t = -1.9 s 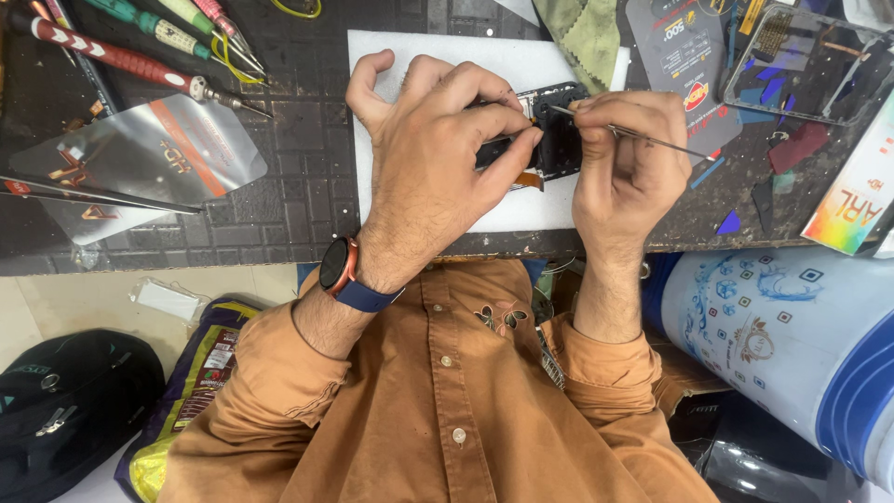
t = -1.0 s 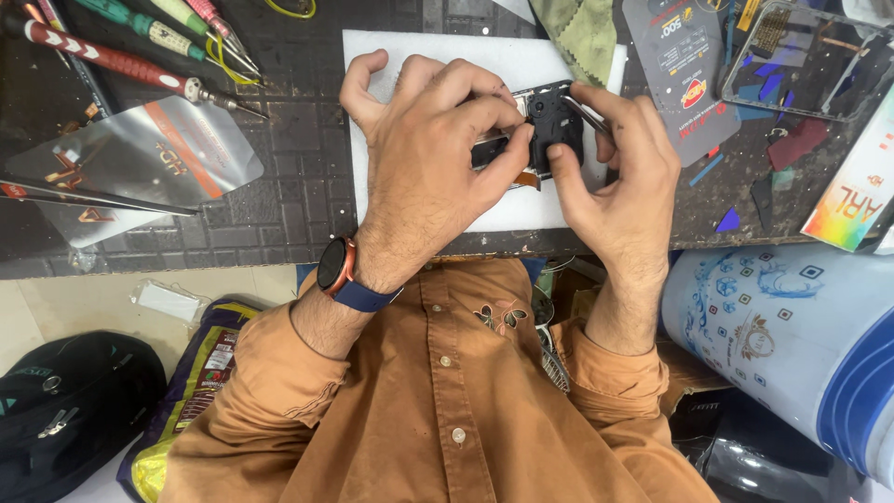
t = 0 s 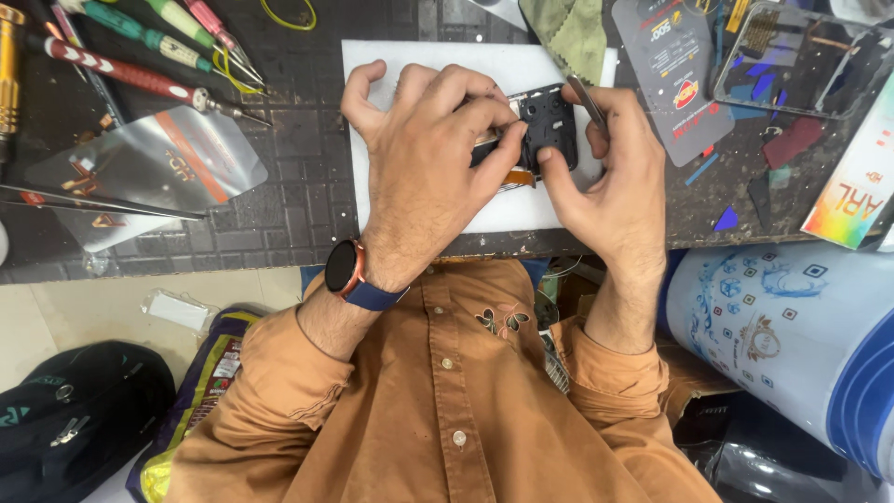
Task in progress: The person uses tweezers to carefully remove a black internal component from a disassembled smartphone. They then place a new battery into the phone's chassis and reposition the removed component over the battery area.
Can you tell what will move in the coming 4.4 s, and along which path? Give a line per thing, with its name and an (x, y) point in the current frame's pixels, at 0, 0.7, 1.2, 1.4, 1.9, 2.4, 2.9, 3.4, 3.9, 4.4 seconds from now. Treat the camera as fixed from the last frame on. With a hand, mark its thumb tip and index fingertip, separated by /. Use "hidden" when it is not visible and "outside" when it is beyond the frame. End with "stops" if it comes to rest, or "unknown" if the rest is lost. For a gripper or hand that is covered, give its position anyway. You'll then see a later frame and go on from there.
silver tweezers: (594, 112) (539, 124) (543, 127) (559, 126) (596, 112) (619, 101) outside outside outside outside
opened smartphone chassis: (492, 144) (466, 147) (482, 134) (495, 133) (524, 116) (525, 108) (524, 90) stops
black internal cover plate: (549, 127) (512, 142) (525, 127) (537, 125) (570, 95) (583, 69) (582, 47) (583, 51) stops
left hand: (521, 127)/(503, 128) (488, 144)/(483, 119) (504, 139)/(495, 102) (520, 135)/(506, 111) (569, 108)/(544, 90) (585, 80)/(562, 38) (594, 76)/(553, 57) stops
right hand: (548, 155)/(574, 94) (517, 156)/(527, 106) (528, 145)/(536, 92) (546, 141)/(558, 89) (576, 128)/(591, 78) (618, 110)/(618, 61) outside outside outside outside

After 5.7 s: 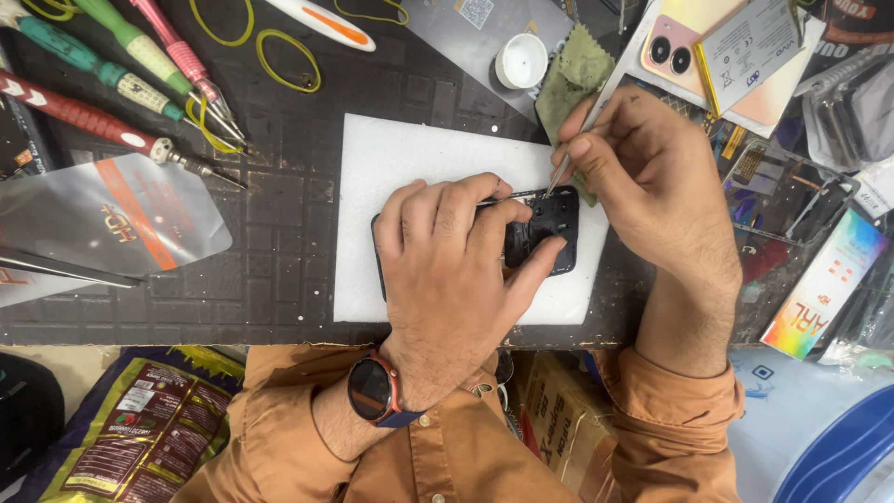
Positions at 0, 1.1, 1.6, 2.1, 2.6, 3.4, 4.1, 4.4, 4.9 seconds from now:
silver tweezers: (594, 112) (650, 114) (641, 199) (642, 198) (639, 199) (639, 210) stops
right hand: (571, 142)/(567, 133) (599, 151)/(601, 145) (588, 205)/(602, 199) (589, 202)/(600, 203) (585, 203)/(593, 206) (588, 209)/(595, 209) (582, 211)/(587, 216) stops

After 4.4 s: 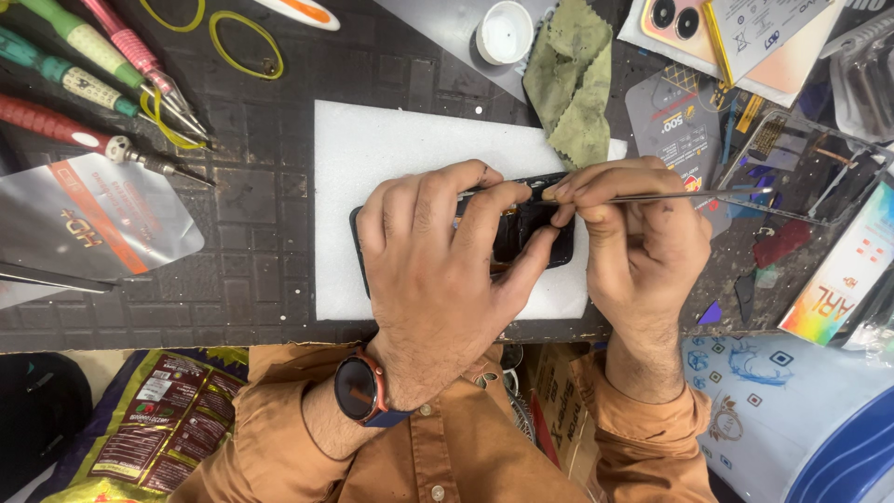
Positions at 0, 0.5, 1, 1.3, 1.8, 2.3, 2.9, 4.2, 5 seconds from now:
silver tweezers: (651, 196) (651, 194) (654, 194) (656, 191) (662, 193) (692, 220) (512, 274) (498, 295) (499, 296)
opened smartphone chassis: (464, 235) (464, 236) (464, 237) (463, 236) (463, 237) (460, 244) (428, 250) (412, 266) (412, 259)
black internal cover plate: (541, 218) (541, 219) (540, 219) (539, 218) (543, 220) (542, 226) (505, 232) (479, 252) (479, 252)
left hand: (550, 230)/(511, 191) (546, 231)/(501, 208) (548, 233)/(505, 195) (547, 232)/(504, 189) (549, 233)/(518, 191) (544, 238)/(514, 210) (512, 246)/(510, 207) (436, 320)/(427, 295) (408, 310)/(382, 314)
right hand: (585, 189)/(588, 197) (587, 193)/(594, 195) (586, 188)/(594, 194) (586, 186)/(594, 192) (589, 187)/(597, 190) (673, 206)/(668, 199) (527, 285)/(525, 247) (506, 300)/(504, 278) (507, 303)/(504, 278)

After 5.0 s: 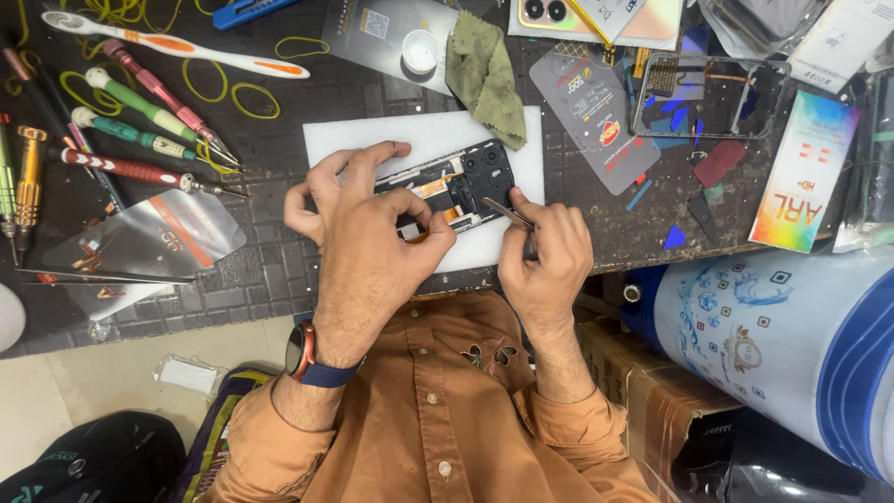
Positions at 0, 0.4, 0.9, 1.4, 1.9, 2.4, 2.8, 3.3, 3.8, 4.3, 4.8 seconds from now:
silver tweezers: (514, 217) (512, 218) (513, 218) (514, 220) (513, 221) (512, 224) (620, 187) (679, 158) (688, 161) (681, 178) (681, 178)
opened smartphone chassis: (439, 193) (436, 193) (439, 193) (442, 192) (441, 193) (436, 198) (423, 204) (430, 188) (424, 184) (422, 197) (416, 206)
silver phone battery: (609, 11) (609, 11) (609, 11) (609, 11) (609, 11) (609, 11) (609, 11) (609, 11) (609, 11) outside outside
left hand: (441, 225)/(423, 232) (441, 223)/(425, 225) (451, 220)/(436, 219) (454, 222)/(438, 224) (457, 219)/(435, 213) (439, 215)/(426, 193) (396, 217)/(384, 209) (393, 200)/(380, 189) (383, 196)/(370, 188) stops
right hand: (522, 222)/(514, 199) (521, 224)/(513, 201) (524, 223)/(514, 200) (524, 224)/(514, 200) (523, 224)/(514, 201) (521, 227)/(517, 194) (619, 206)/(625, 195) (687, 180)/(694, 164) (687, 178)/(706, 165) (649, 7)/outside (655, 13)/outside

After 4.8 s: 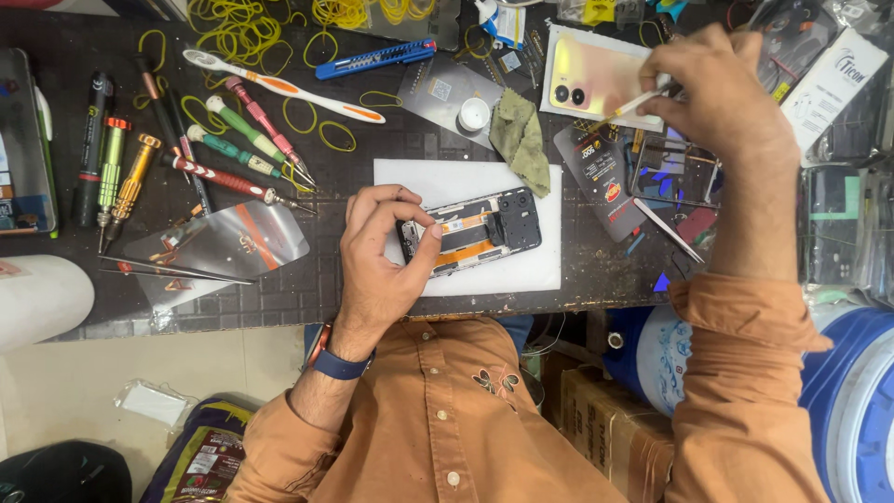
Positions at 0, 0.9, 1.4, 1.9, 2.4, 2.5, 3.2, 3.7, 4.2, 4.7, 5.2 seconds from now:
opened smartphone chassis: (469, 232) (471, 250) (471, 250) (471, 250) (470, 237) (473, 236) (472, 239) (472, 237) (479, 234) (480, 232) (489, 231)
black internal cover plate: (518, 221) (518, 221) (518, 221) (518, 221) (518, 221) (518, 221) (513, 232) (525, 235) (607, 218) (592, 244) (591, 251)
silver phone battery: (643, 99) (450, 229) (454, 232) (456, 243) (458, 240) (459, 240) (452, 244) (458, 241) (465, 238) (467, 236) (480, 236)
left hand: (431, 229)/(425, 221) (434, 231)/(414, 220) (435, 228)/(420, 218) (433, 235)/(424, 226) (444, 232)/(431, 225) (443, 233)/(431, 225) (426, 235)/(422, 229) (436, 235)/(429, 225) (450, 235)/(439, 217) (472, 272)/(443, 209) (486, 266)/(470, 216)
right hand: (645, 109)/(654, 83) (462, 216)/(459, 193) (472, 208)/(467, 196) (472, 220)/(467, 208) (486, 206)/(473, 198) (503, 203)/(484, 192) (497, 259)/(496, 214) (515, 223)/(521, 219) (626, 201)/(622, 207) (615, 233)/(603, 231) (613, 239)/(601, 237)

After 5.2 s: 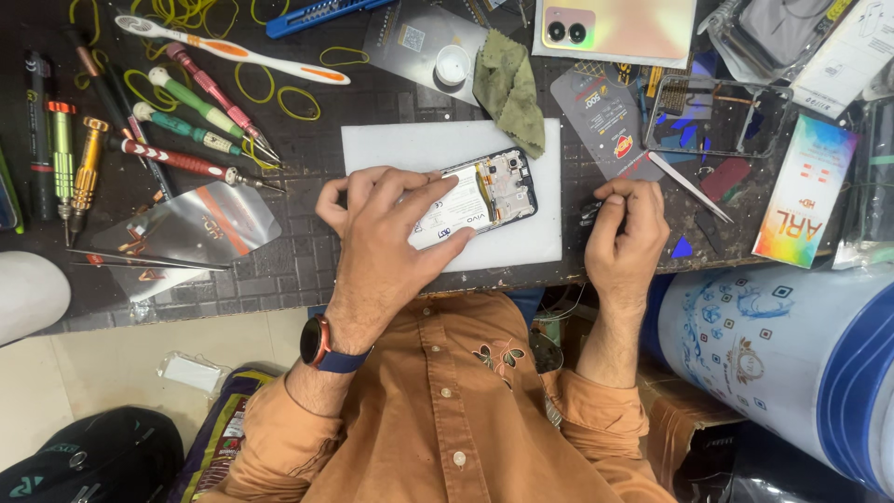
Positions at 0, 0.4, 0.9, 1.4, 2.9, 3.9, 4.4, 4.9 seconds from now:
opened smartphone chassis: (461, 198) (463, 197) (453, 193) (447, 193) (467, 174) (472, 180) (466, 181) (465, 201)
black internal cover plate: (592, 212) (592, 214) (606, 206) (608, 204) (584, 178) (552, 174) (472, 195) (446, 176)
silver phone battery: (447, 205) (450, 203) (444, 197) (436, 191) (466, 191) (472, 200) (461, 170) (458, 212)
left hand: (469, 236)/(449, 182) (477, 226)/(458, 187) (469, 229)/(469, 201) (464, 230)/(485, 200) (501, 203)/(480, 169) (498, 203)/(490, 156) (474, 205)/(460, 193) (420, 191)/(438, 192)
right hand: (618, 198)/(605, 197) (617, 193)/(606, 192) (629, 190)/(621, 176) (621, 194)/(616, 175) (591, 191)/(607, 165) (581, 177)/(575, 157) (534, 170)/(516, 148) (504, 172)/(501, 150)

